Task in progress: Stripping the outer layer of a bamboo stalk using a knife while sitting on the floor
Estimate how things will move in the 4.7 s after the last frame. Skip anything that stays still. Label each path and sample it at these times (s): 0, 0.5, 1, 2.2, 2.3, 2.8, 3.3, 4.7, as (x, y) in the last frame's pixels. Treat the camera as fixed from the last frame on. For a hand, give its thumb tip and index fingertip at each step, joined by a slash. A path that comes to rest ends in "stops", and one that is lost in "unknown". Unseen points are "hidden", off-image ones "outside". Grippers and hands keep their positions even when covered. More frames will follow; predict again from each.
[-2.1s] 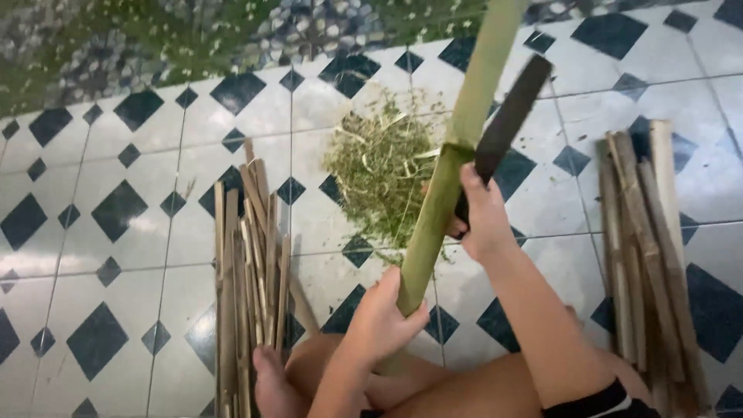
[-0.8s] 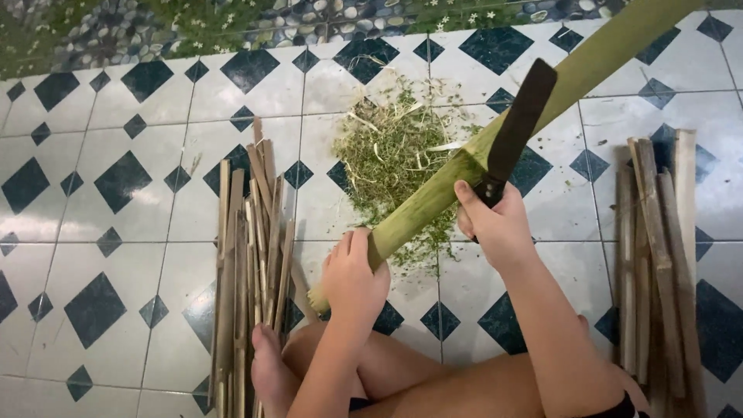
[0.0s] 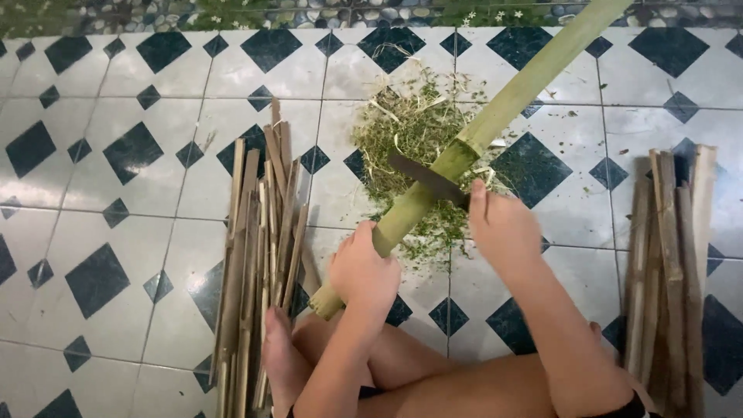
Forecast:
green bamboo strip: (464, 151) (447, 159) (434, 162) (424, 168) (425, 168) (423, 173) (427, 170) (430, 169)
black knife: (439, 186) (414, 203) (411, 220) (412, 206) (410, 210) (418, 191) (419, 205) (415, 209)
left hand: (386, 258)/(377, 229) (366, 247)/(363, 227) (369, 249)/(358, 227) (367, 248)/(364, 239) (372, 253)/(367, 237) (375, 258)/(364, 241) (379, 258)/(367, 242) (377, 258)/(371, 241)
right hand: (475, 181)/(483, 225) (453, 218)/(460, 234) (442, 222)/(439, 250) (443, 198)/(439, 230) (436, 203)/(431, 238) (454, 197)/(451, 229) (452, 217)/(456, 206) (447, 219)/(452, 207)

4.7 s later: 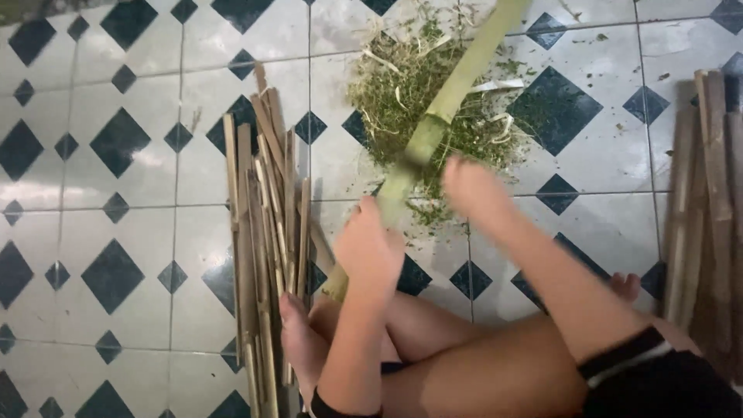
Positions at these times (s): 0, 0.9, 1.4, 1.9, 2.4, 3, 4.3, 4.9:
black knife: (420, 171) (452, 131) (427, 147) (436, 133) (434, 137) (430, 141) (407, 169) (405, 168)
left hand: (382, 230)/(375, 213) (374, 221)/(365, 198) (374, 221)/(365, 201) (377, 224)/(368, 206) (374, 221)/(367, 212) (376, 224)/(366, 212) (378, 227)/(367, 214) (398, 207)/(387, 194)
right hand: (457, 179)/(462, 165) (476, 149)/(488, 151) (453, 156)/(467, 168) (461, 145)/(470, 150) (458, 152)/(470, 153) (457, 155)/(468, 163) (434, 179)/(443, 189) (439, 175)/(441, 209)

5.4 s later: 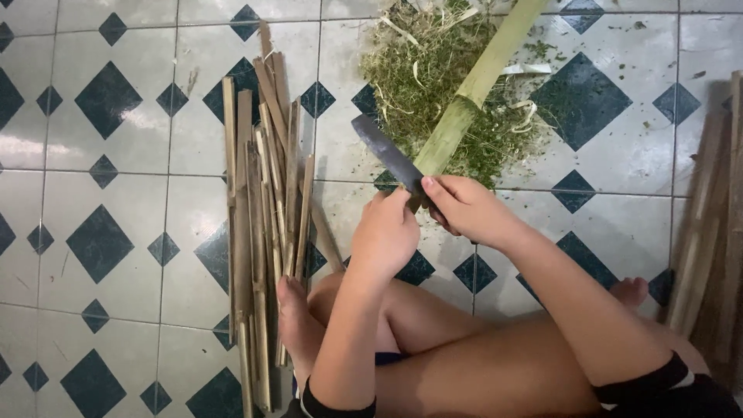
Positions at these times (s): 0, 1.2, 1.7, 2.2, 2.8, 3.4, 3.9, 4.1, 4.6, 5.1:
black knife: (396, 163) (408, 169) (410, 172) (411, 173) (408, 173) (419, 188) (422, 196) (446, 161) (409, 174) (395, 204)
left hand: (405, 210)/(414, 200) (400, 211)/(409, 208) (398, 207)/(409, 202) (395, 206)/(401, 183) (399, 210)/(408, 189) (400, 208)/(401, 188) (397, 209)/(406, 168) (402, 207)/(405, 173) (406, 208)/(406, 181) (403, 207)/(415, 165)
right hand: (425, 176)/(438, 222) (441, 186)/(457, 211) (446, 184)/(458, 199) (443, 184)/(461, 196) (438, 187)/(453, 187) (434, 202)/(440, 184) (463, 213)/(463, 199) (476, 189)/(483, 189) (442, 210)/(448, 207) (443, 222)/(439, 210)

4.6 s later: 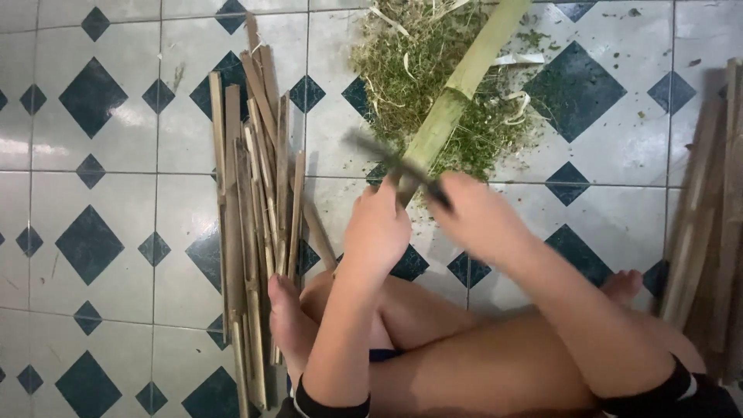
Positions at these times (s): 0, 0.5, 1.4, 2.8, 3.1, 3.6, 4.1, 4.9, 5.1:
black knife: (399, 166) (386, 198) (385, 199) (398, 170) (422, 140) (398, 162) stops
left hand: (395, 203)/(396, 174) (393, 201)/(404, 157) (399, 206)/(408, 163) (416, 201)/(395, 177) (402, 201)/(382, 162) (407, 199)/(384, 181) (400, 173)/(392, 162) (404, 173)/(411, 188) (402, 175)/(410, 191)
right hand: (433, 203)/(440, 199) (434, 216)/(431, 202) (431, 218)/(430, 197) (445, 184)/(451, 173) (458, 166)/(470, 159) (438, 186)/(448, 169) (435, 185)/(444, 173) (430, 187)/(445, 173) (429, 188)/(443, 174)

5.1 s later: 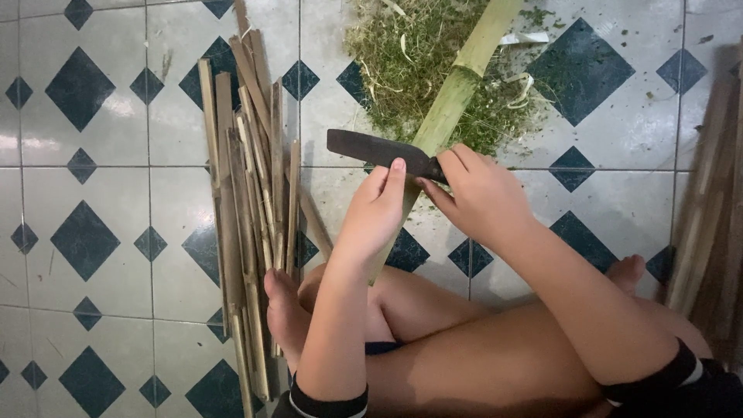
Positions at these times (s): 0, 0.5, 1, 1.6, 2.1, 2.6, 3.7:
green bamboo strip: (467, 74) (464, 76) (465, 74) (464, 76) (455, 77) (455, 78) (448, 84)
black knife: (391, 154) (442, 143) (443, 126) (456, 129) (481, 111) (516, 95) (545, 86)
left hand: (401, 164)/(409, 181) (406, 153)/(403, 163) (394, 158)/(418, 172) (394, 169)/(418, 175) (393, 171)/(414, 177) (396, 168)/(388, 164) (398, 193)/(391, 193)
right hand: (428, 178)/(443, 163) (448, 147)/(435, 177) (475, 140)/(428, 161) (493, 132)/(446, 205) (509, 131)/(467, 195) (546, 116)/(494, 172) (567, 95)/(516, 151)

